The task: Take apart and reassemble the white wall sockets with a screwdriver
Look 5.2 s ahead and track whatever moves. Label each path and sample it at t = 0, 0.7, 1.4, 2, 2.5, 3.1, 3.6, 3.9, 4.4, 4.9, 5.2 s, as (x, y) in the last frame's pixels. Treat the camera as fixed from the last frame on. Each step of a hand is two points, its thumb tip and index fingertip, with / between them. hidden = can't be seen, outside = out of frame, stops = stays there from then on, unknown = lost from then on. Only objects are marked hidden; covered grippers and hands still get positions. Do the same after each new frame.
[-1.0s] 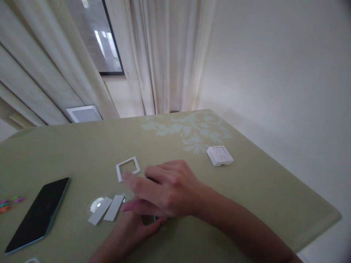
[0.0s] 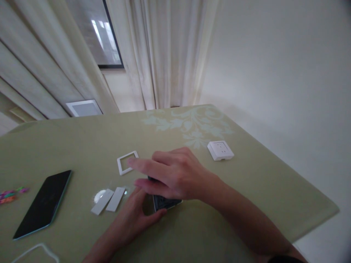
green-handled screwdriver: (154, 179) (148, 183) (150, 186) (154, 173) (192, 146) (201, 145) stops
white switch box with dark mechanism: (166, 200) (166, 198) (166, 197) (169, 199) (180, 199) stops
left hand: (162, 206)/(160, 190) (161, 206)/(160, 188) (162, 206)/(160, 188) (157, 202)/(157, 184) (134, 156)/(134, 153) (141, 157)/(139, 157) (170, 184)/(175, 186) (170, 186)/(173, 186) (173, 186)/(172, 189) stops
right hand: (139, 185)/(127, 166) (138, 196)/(122, 182) (145, 188)/(128, 181) (135, 184)/(152, 160) (180, 142)/(191, 133) (189, 139)/(199, 128) (189, 138)/(199, 126) (188, 140)/(198, 128) (187, 142)/(197, 131) stops

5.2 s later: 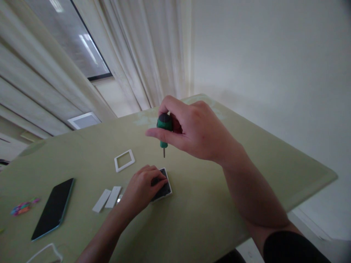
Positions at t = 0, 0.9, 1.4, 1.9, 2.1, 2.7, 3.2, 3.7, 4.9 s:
green-handled screwdriver: (164, 133) (164, 134) (164, 135) (164, 136) (164, 136) (159, 157) (156, 157) (155, 157) (151, 156)
left hand: (166, 179)/(166, 182) (165, 179)/(165, 182) (165, 178)/(163, 181) (165, 177)/(162, 181) (165, 178)/(163, 181) (161, 193)/(156, 171) stops
right hand: (147, 133)/(160, 121) (147, 134)/(161, 121) (147, 134)/(160, 120) (147, 134)/(160, 120) (147, 134)/(160, 119) (146, 155)/(154, 143) (144, 156)/(153, 146) (143, 156)/(153, 145) (145, 162)/(145, 156)

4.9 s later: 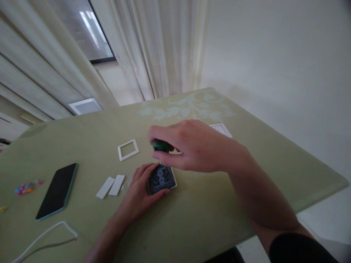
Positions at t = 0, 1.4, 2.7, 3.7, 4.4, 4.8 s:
green-handled screwdriver: (161, 148) (154, 156) hidden (154, 151) (149, 151) (149, 150)
right hand: (156, 154)/(154, 148) (143, 163)/(130, 148) unknown

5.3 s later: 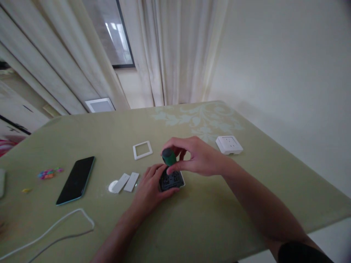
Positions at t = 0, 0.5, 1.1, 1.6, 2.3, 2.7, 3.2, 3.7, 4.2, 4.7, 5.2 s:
green-handled screwdriver: (170, 159) (196, 152) (199, 158) (198, 159) stops
white rocker plate: (132, 182) (131, 182) (146, 178) (150, 181) (165, 176) (167, 175) (166, 178) stops
white rocker plate: (121, 183) (121, 183) (121, 183) (121, 183) (121, 183) (121, 183) (119, 180) (118, 178) (177, 177) (177, 173) (170, 175)
left hand: (172, 186)/(169, 167) (136, 186)/(143, 168) (143, 181)/(151, 175) (147, 188)/(153, 176) (162, 187)/(168, 178) (165, 181)/(168, 180) (133, 168)/(137, 159) (124, 181)/(122, 173) (175, 182)/(175, 171) (172, 182)/(172, 172) (170, 178)/(165, 172)
right hand: (165, 169)/(161, 157) (199, 138)/(198, 137) (203, 142)/(200, 145) (201, 145)/(198, 147) stops

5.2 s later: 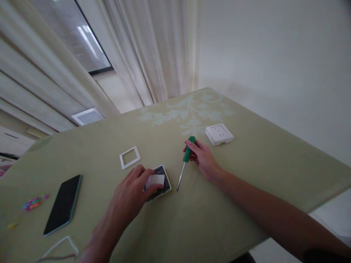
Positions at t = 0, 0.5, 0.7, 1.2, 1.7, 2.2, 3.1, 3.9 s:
left hand: (160, 182)/(155, 176) (151, 174)/(153, 165) (152, 176)/(156, 171) (156, 179)/(156, 171) (158, 182)/(158, 175) (159, 184)/(160, 174) (159, 184)/(158, 173) (161, 185)/(159, 176)

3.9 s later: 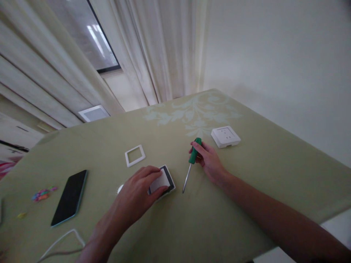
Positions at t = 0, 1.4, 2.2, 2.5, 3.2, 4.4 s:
left hand: (165, 185)/(164, 176) (166, 184)/(166, 176) (166, 184)/(166, 176) (167, 184)/(166, 177) (164, 181)/(166, 171) (139, 163)/(135, 151)

